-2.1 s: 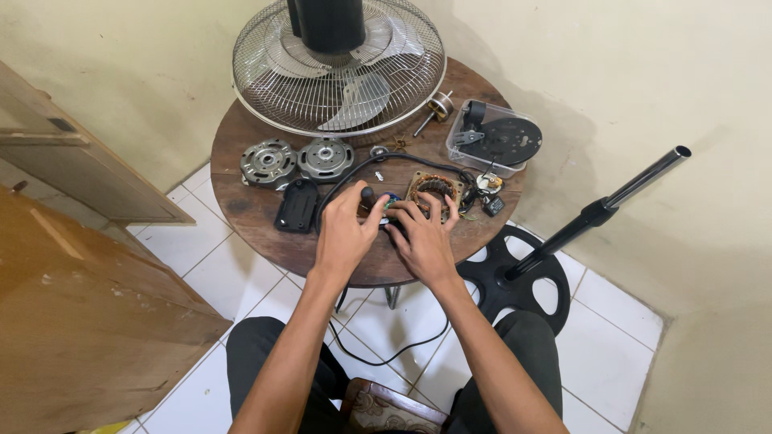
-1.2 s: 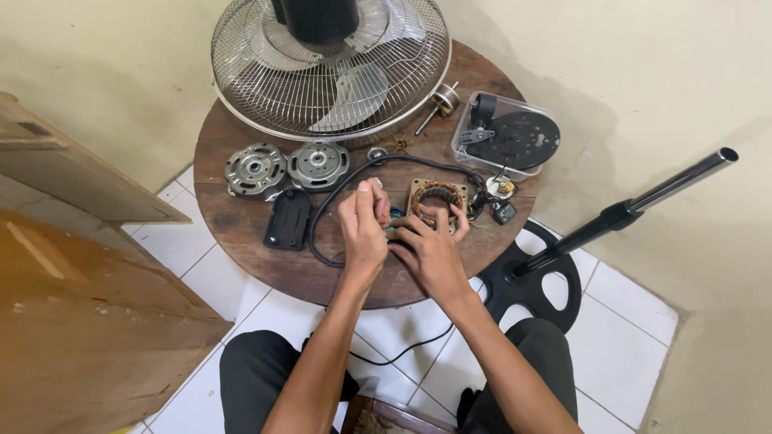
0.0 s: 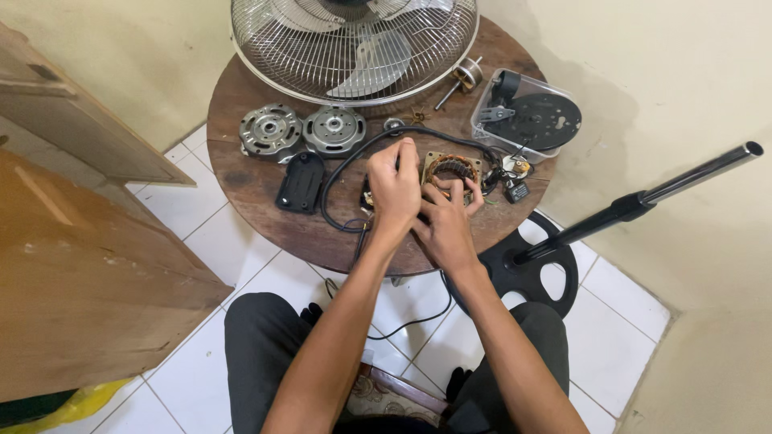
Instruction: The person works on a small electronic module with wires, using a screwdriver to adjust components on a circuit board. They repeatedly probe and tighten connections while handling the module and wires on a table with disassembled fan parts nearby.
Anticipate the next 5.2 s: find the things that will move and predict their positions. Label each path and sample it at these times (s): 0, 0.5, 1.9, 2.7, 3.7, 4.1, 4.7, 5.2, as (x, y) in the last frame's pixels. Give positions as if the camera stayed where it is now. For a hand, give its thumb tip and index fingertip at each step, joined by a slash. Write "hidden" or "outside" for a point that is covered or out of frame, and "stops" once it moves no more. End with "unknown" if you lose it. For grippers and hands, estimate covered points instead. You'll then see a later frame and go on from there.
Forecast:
black-handled screwdriver: (399, 166) (392, 163) (390, 229) (397, 154) (402, 178) (397, 172) stops
left hand: (408, 139)/(411, 169) (415, 153)/(399, 178) (394, 235)/(394, 211) (398, 162)/(398, 145) (401, 199)/(392, 186) stops

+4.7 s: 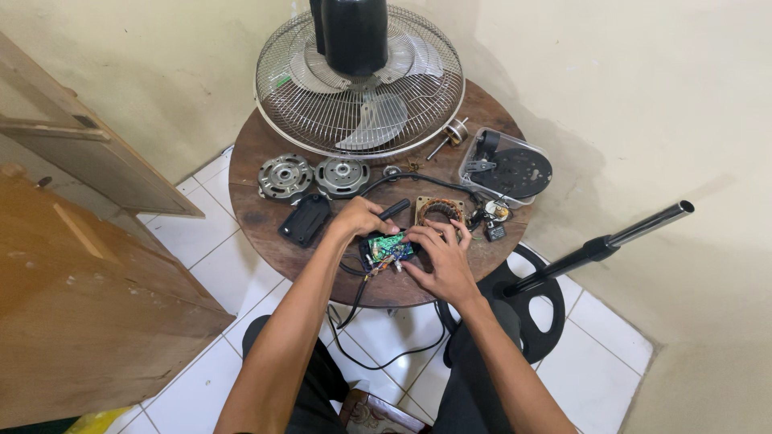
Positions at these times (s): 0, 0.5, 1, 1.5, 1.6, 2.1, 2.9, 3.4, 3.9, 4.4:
black-handled screwdriver: (391, 211) (393, 211) (389, 205) (391, 205) (392, 207) (389, 208) (385, 214) (382, 223) stops
right hand: (402, 267)/(405, 240) (402, 267)/(406, 239) (404, 268)/(408, 241) (404, 269)/(408, 241) (405, 269)/(409, 240) (405, 270)/(403, 233) (411, 242)/(404, 231) (400, 240)/(396, 232) stops

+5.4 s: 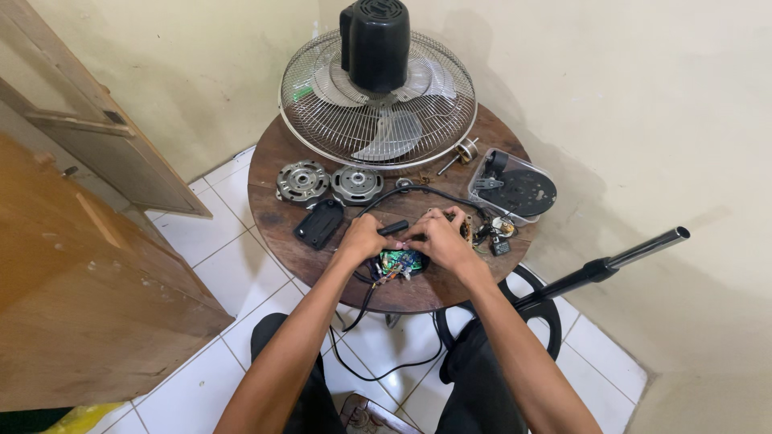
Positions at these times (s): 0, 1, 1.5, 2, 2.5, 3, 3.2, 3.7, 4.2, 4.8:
black-handled screwdriver: (391, 228) (380, 205) (379, 204) (378, 204) (382, 204) (388, 205) (390, 210) (368, 214) (360, 215) (366, 209)
left hand: (400, 247)/(383, 238) (392, 215)/(392, 207) (390, 204)/(385, 192) (391, 206)/(385, 199) (395, 208)/(390, 198) (392, 215)/(385, 177) (396, 218)/(397, 182) (371, 215)/(358, 184) (354, 208)/(338, 184) (370, 206)/(353, 178)

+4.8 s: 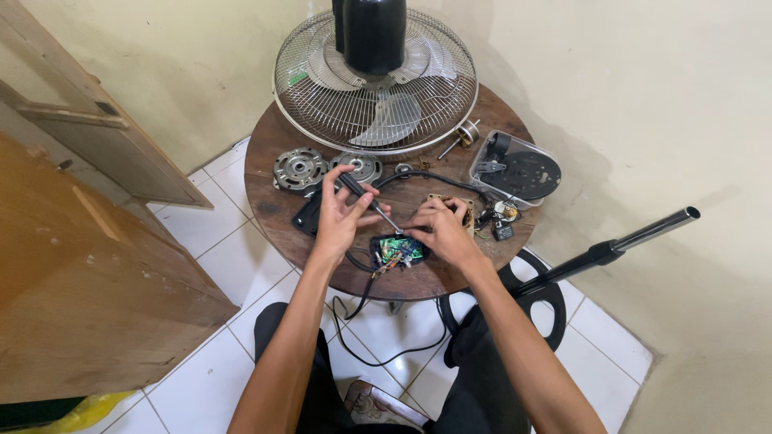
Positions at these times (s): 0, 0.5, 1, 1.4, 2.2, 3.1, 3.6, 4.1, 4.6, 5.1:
black-handled screwdriver: (367, 199) (373, 201) (367, 206) (370, 204) (386, 206) (390, 206) (390, 206) (393, 206) (399, 209) (401, 211)
left hand: (371, 196)/(352, 168) (381, 200)/(367, 172) (373, 201)/(355, 177) (380, 201)/(363, 177) (396, 207)/(390, 178) (400, 207)/(396, 177) (400, 209)/(395, 179) (403, 213)/(401, 184) (405, 212)/(410, 187) (408, 211)/(409, 193)

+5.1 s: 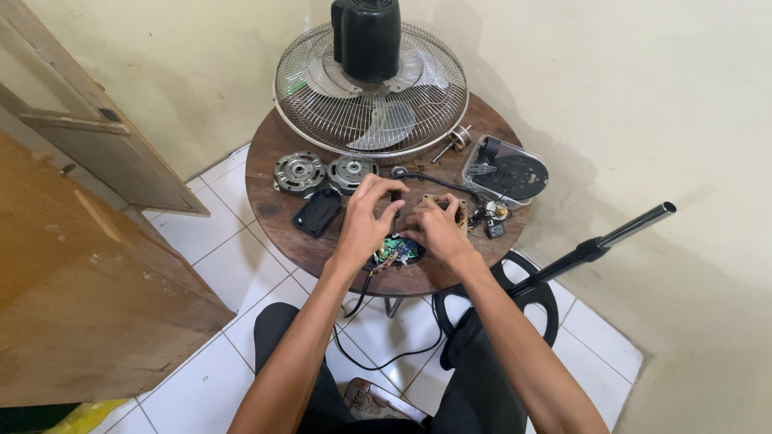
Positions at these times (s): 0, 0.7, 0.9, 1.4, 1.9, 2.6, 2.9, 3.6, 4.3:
right hand: (405, 238)/(403, 230) (405, 238)/(403, 227) (405, 236)/(404, 227) (407, 237)/(403, 227) (409, 234)/(404, 231) (414, 241)/(407, 233) (411, 241)/(405, 234) (411, 242)/(407, 231) (409, 272)/(401, 233)

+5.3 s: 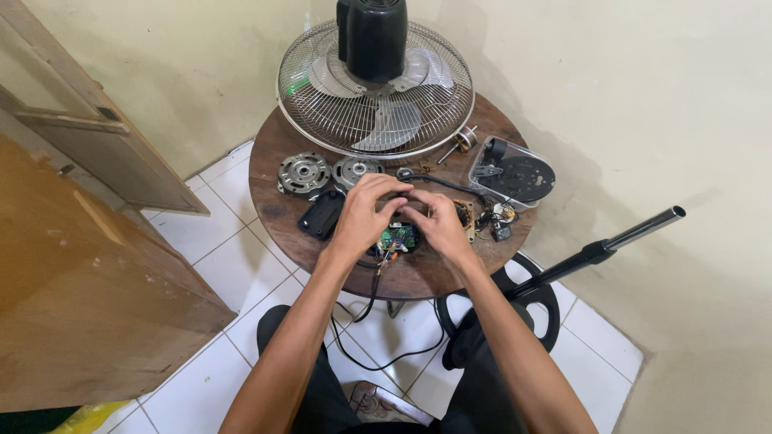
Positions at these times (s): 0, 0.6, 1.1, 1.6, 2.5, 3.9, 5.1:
black-handled screwdriver: (401, 204) (404, 198) (403, 197) (396, 205) (381, 191) (381, 201) (380, 199)
left hand: (407, 203)/(409, 184) (410, 207)/(410, 190) (402, 209)/(404, 185) (400, 206)/(409, 189) (404, 174)/(390, 191) (400, 196)/(396, 172) (385, 210)/(384, 187)
right hand: (403, 211)/(403, 195) (403, 209)/(409, 197) (399, 207)/(410, 196) (402, 259)/(405, 222) (398, 258)/(402, 219) stops

